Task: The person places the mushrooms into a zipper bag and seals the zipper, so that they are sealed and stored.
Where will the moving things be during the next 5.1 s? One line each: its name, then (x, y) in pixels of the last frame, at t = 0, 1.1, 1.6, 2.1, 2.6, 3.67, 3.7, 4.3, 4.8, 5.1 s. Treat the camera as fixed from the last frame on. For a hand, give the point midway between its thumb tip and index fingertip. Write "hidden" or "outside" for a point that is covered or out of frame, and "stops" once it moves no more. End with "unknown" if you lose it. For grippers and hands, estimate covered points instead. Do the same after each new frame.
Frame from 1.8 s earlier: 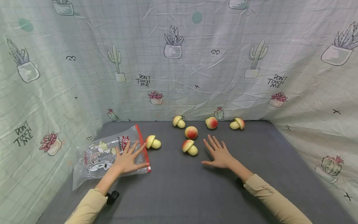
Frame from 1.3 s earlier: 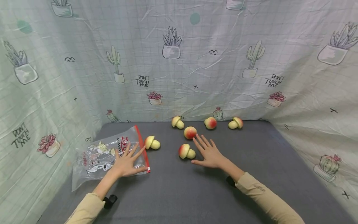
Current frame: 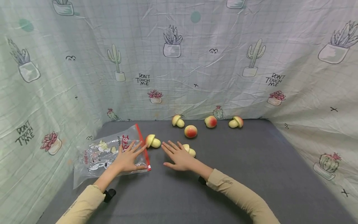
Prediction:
left hand: (145, 157) (138, 158) (140, 160) (139, 162) (140, 163) (140, 163) (140, 163) (138, 164) (136, 169) (136, 169)
right hand: (161, 156) (149, 156) (146, 159) (145, 161) (146, 162) (149, 164) (149, 164) stops

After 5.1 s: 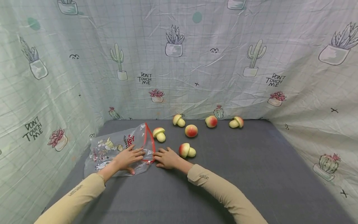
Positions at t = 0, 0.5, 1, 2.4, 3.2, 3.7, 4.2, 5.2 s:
yellow toy mushroom with red cap: (187, 151) (187, 151) (187, 151) hidden (185, 150) (185, 150) (185, 150) (179, 151)
right hand: (153, 163) (153, 162) (153, 162) (169, 154) (182, 153) (183, 154) (183, 153) (178, 153)

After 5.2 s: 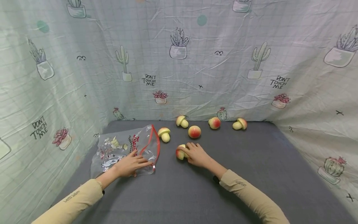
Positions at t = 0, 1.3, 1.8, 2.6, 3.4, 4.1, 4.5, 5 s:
yellow toy mushroom with red cap: (182, 152) (159, 154) (154, 154) (153, 152) (150, 153) (153, 154) (152, 154) (150, 153)
right hand: (181, 153) (159, 154) (154, 154) (152, 152) (148, 154) (158, 160) (157, 162) (153, 161)

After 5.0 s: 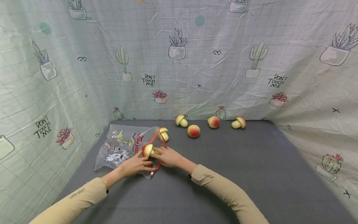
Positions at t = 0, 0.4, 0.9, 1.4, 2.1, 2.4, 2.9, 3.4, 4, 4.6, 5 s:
yellow toy mushroom with red cap: (149, 151) (148, 150) (150, 149) (149, 149) (146, 145) stops
right hand: (153, 159) (151, 155) (153, 156) (152, 159) (147, 156) (150, 156) (149, 155) (148, 153) (154, 153) (163, 150) (167, 145)

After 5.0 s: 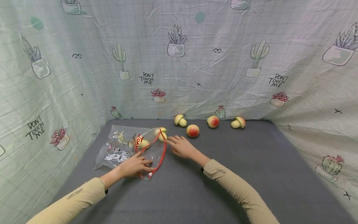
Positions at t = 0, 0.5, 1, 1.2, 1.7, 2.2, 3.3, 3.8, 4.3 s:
yellow toy mushroom with red cap: (161, 134) (161, 134) (161, 134) (161, 134) (161, 135) (163, 135) (166, 137) (171, 140) (174, 140)
right hand: (166, 146) (168, 142) (166, 139) (165, 138) (162, 140) (162, 139) (164, 139) (169, 139) (171, 142)

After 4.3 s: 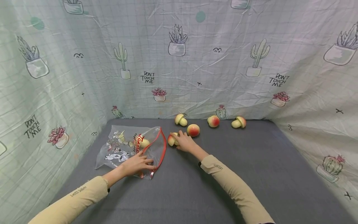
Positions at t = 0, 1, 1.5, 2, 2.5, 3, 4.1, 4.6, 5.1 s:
yellow toy mushroom with red cap: (174, 139) (174, 142) (175, 143) (177, 143) (177, 145) (175, 147) (164, 149) (160, 150) (159, 150)
right hand: (172, 141) (173, 142) (174, 143) (176, 144) (177, 146) (173, 148) (162, 149) (159, 151) (157, 151)

